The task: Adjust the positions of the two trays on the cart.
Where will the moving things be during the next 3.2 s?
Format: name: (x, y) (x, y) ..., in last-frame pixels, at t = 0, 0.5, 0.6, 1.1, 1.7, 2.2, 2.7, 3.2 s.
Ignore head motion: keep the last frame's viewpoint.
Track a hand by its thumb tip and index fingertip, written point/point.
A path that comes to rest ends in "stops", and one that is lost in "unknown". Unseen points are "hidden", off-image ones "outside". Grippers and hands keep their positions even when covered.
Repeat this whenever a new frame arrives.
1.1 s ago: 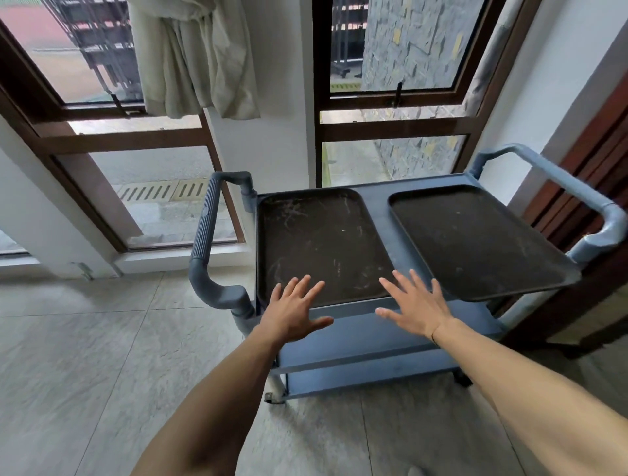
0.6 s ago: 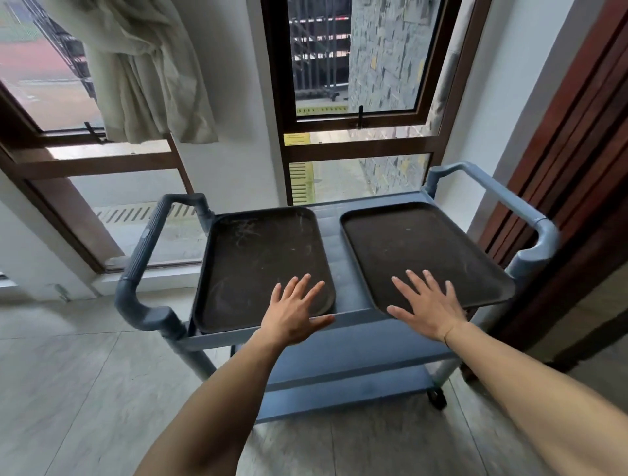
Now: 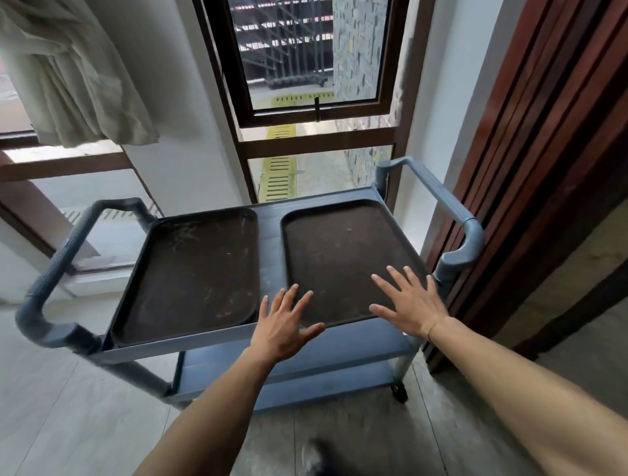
dark brown plastic tray: (348, 257) (348, 257) (348, 257) (347, 247) (347, 240) (350, 243) stops
left hand: (322, 322)/(309, 288) (346, 318)/(335, 285) (347, 320)/(337, 288) (341, 311)/(335, 284) (343, 306)/(338, 277) (341, 314)/(344, 285) (342, 318)/(350, 293) (342, 320)/(350, 295)
right hand: (371, 303)/(375, 273) (370, 308)/(368, 281) (367, 312)/(364, 285) (360, 307)/(354, 278) (357, 308)/(353, 272) (361, 310)/(355, 277) (363, 312)/(357, 280) (364, 313)/(358, 284)

